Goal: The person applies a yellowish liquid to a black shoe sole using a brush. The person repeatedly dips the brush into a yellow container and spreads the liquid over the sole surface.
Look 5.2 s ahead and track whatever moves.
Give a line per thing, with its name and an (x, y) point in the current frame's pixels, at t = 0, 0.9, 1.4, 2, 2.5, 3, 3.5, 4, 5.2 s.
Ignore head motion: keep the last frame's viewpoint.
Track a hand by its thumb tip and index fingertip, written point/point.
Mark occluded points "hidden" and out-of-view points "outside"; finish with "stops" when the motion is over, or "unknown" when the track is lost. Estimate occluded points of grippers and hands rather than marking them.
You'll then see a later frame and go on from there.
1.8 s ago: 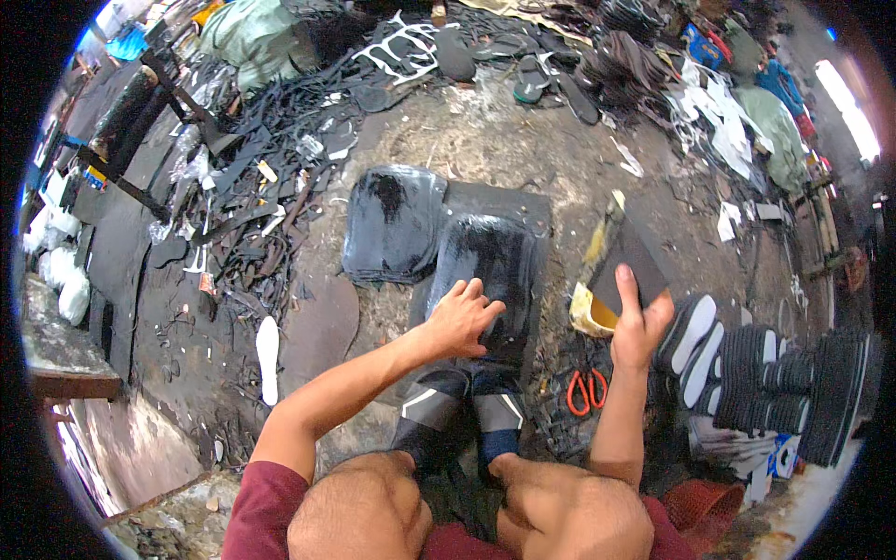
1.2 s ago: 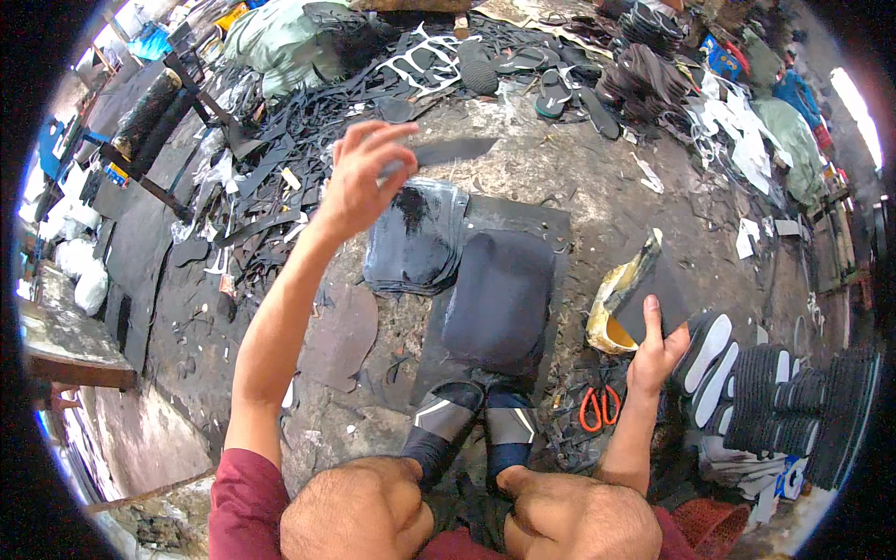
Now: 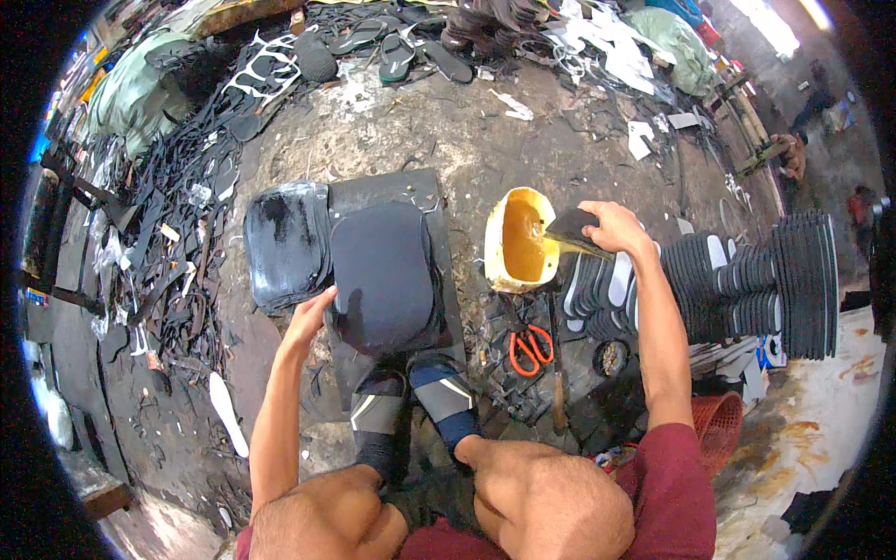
flat dark glue spreader: (575, 231) (395, 249) (315, 270) (323, 298) (351, 312) (364, 272) (363, 245) (423, 252) (411, 335)
black rubber sheet: (384, 274) (384, 274) (384, 274) (384, 274) (384, 274) (384, 274) (384, 274) (384, 274) (370, 260)
left hand: (334, 288)/(334, 290) (390, 358)/(397, 329) (388, 358)/(396, 325) (397, 351)/(397, 318) (423, 376)/(432, 345) (411, 351)/(419, 318) (403, 361)/(414, 332) (393, 357)/(409, 323) (338, 294)/(322, 272)
right hand: (592, 231)/(579, 209) (405, 230)/(410, 210) (343, 272)/(318, 264) (338, 296)/(319, 302) (368, 316)/(353, 311) (397, 257)/(364, 259) (382, 238)/(363, 249) (443, 264)/(433, 240) (437, 352)/(406, 346)

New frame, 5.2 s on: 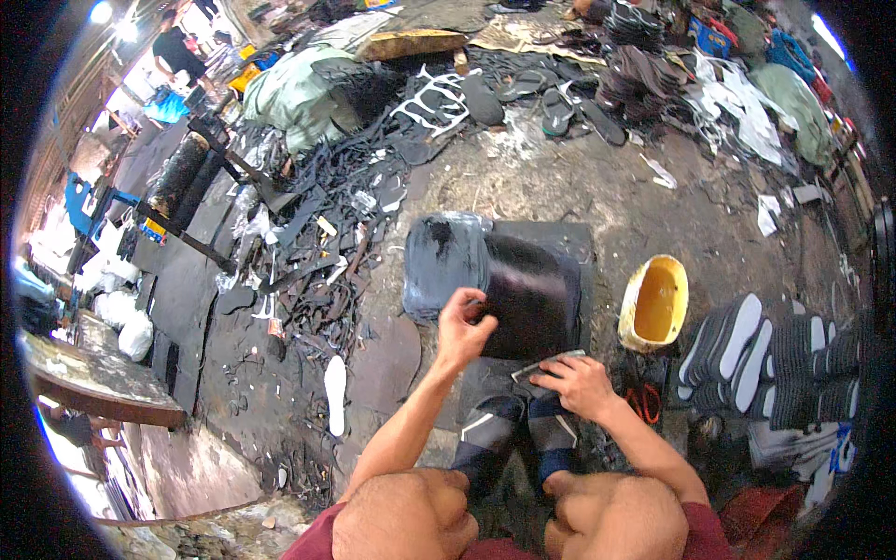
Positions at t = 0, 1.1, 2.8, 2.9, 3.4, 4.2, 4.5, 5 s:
flat dark glue spreader: (543, 368) (537, 280) (667, 276) (666, 274) (599, 243) (540, 289) (545, 290) (529, 367)
black rubber sheet: (526, 294) (450, 268) (450, 268) (450, 268) hidden hidden hidden hidden
black rubber sheet: hidden (527, 317) (493, 200) (487, 188) (448, 266) stops
left hand: (490, 317)/(480, 295) (531, 386)/(535, 368) (468, 217)/(469, 209) (455, 214)/(457, 205) (500, 361)/(506, 338) (529, 384)/(537, 358) (529, 379)/(537, 351) (454, 324)/(451, 310)
right hand: (561, 388)/(536, 377) (539, 298)/(521, 284) (666, 285)/(674, 271) (666, 284)/(673, 271) (596, 254)/(605, 236) (564, 302)/(542, 290) (567, 285)/(550, 273) (558, 372)/(535, 365)

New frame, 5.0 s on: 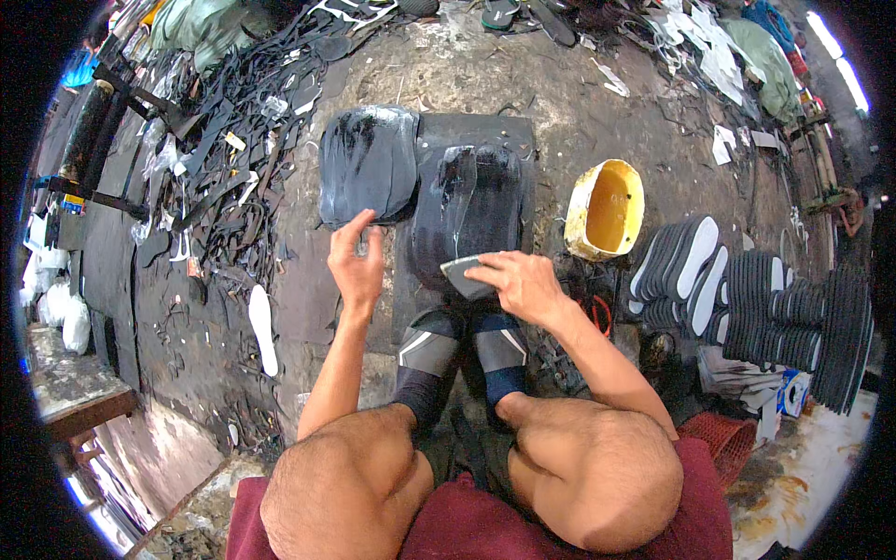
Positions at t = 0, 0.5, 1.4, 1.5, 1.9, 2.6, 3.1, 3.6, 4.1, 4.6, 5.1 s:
flat dark glue spreader: (468, 276) (497, 197) (623, 162) (618, 161) (590, 160) (402, 269) (432, 258) (505, 140) (520, 174) (491, 196) (483, 154)
black rubber sheet: (468, 217) (468, 217) (470, 191) (458, 106) (365, 160) stops
left hand: (379, 232)/(373, 215) (467, 285)/(474, 262) (450, 177)/(449, 167) (408, 96)/(407, 85) (376, 216)/(375, 201) (472, 298)/(482, 268) (506, 338)/(526, 310) (483, 290)/(493, 261) (464, 303)/(483, 272) (453, 298)/(477, 266) (453, 289)/(477, 242)
right hand: (501, 282)/(475, 274) (520, 210)/(515, 180) (616, 167)/(622, 155) (619, 165)/(625, 153) (579, 172)/(596, 161) (422, 234)/(395, 234) (458, 253)/(437, 248) (508, 162)/(489, 145) (530, 191)/(514, 172) (495, 204)/(483, 182) (495, 162)/(485, 146)

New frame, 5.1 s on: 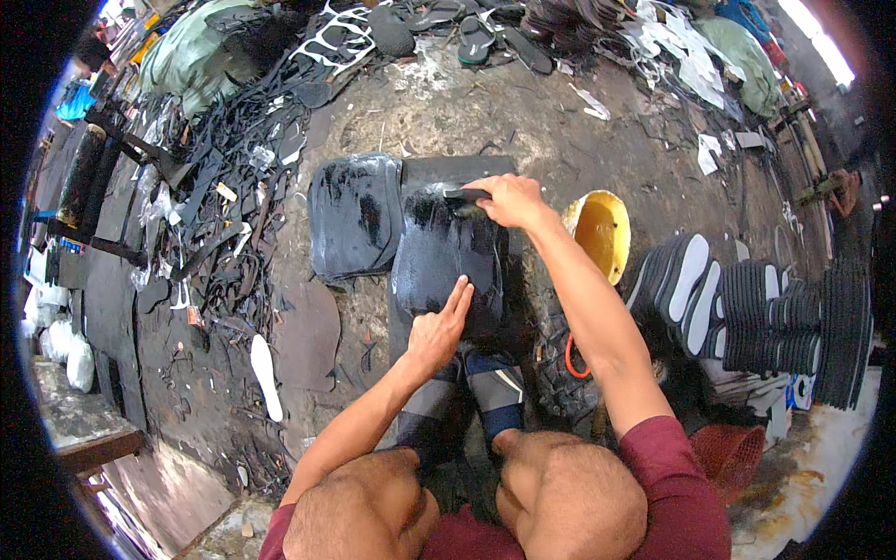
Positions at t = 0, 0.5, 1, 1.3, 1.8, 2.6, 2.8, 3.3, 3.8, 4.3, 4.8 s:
flat dark glue spreader: (466, 199) (464, 338) (595, 233) (596, 235) (588, 226) (582, 244) (542, 264) (500, 290) (447, 186) (498, 169) (514, 236)
black rubber sheet: (448, 255) (448, 255) (448, 255) (436, 232) (349, 213) stops
left hand: (446, 333)/(466, 287) (386, 294)/(384, 275) (460, 319)/(466, 292) (412, 215)/(409, 210) (330, 174)/(332, 159) (339, 262)/(338, 267) (413, 277)/(384, 259) (419, 289)/(397, 287) (458, 321)/(471, 328) (403, 256)/(390, 243) (407, 216)/(375, 231)
right hand: (479, 206)/(468, 190) (489, 343)/(465, 332) (589, 233)/(599, 215) (598, 237)/(605, 223) (592, 231)/(600, 215) (584, 245)/(591, 230) (566, 249)/(557, 244) (532, 275)/(513, 277) (450, 159)/(446, 171) (504, 148)/(490, 163) (536, 217)/(515, 223)

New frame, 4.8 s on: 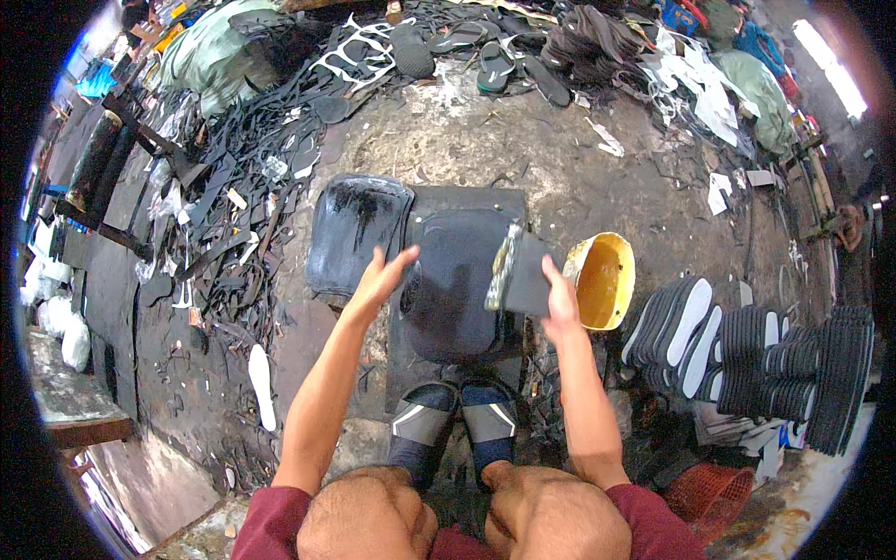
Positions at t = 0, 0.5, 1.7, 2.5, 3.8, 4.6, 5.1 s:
flat dark glue spreader: (519, 273) (635, 274) (615, 166) (398, 360) (446, 244) (508, 267) (463, 340)
left hand: (415, 246)/(381, 255) (406, 300)/(378, 287) (445, 361)/(460, 334) (457, 365)/(467, 337) (472, 363)/(486, 339) (472, 354)/(479, 334) (398, 317)/(400, 300)
right hand: (543, 256)/(522, 259) (636, 275)/(640, 266) (622, 186)/(625, 156) (411, 329)/(384, 332) (475, 233)/(454, 239) (518, 268)/(526, 247) (490, 352)/(469, 341)

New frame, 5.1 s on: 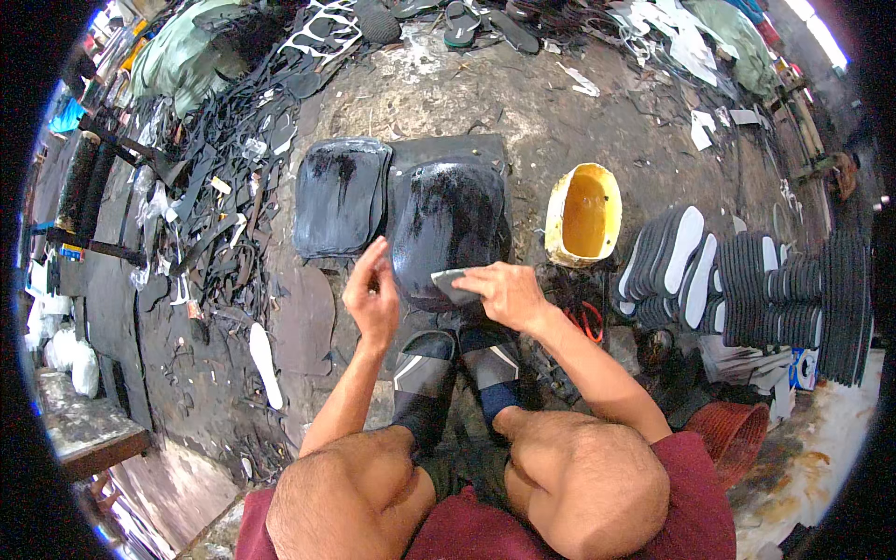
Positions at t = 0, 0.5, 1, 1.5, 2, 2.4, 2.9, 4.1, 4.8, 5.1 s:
flat dark glue spreader: (455, 284) (600, 178) (599, 200) (591, 208) (579, 201) (454, 172) (454, 188) (596, 187) (588, 184) (565, 160)
black rubber sheet: (448, 232) (448, 232) (449, 233) (405, 143) (338, 196) (338, 196) (338, 196) (338, 196) hidden hidden
black rubber sheet: hidden hidden hidden (445, 235) (445, 235) (445, 235) (445, 235) (451, 237) (339, 197) (338, 196)
left hand: (386, 266)/(386, 248) (442, 300)/(460, 258) (451, 303)/(462, 263) (387, 123)/(387, 111) (355, 249)/(354, 242) (450, 307)/(456, 283) (445, 309)/(458, 279) (443, 281)/(442, 269) (363, 259)/(353, 245) (452, 311)/(459, 278)
right hand: (484, 293)/(461, 284) (586, 202)/(592, 181) (598, 206)/(608, 188) (593, 214)/(606, 198) (581, 207)/(592, 191) (463, 189)/(459, 167) (474, 191)/(461, 176) (602, 195)/(610, 179) (595, 189)/(603, 175) (563, 170)/(571, 157)

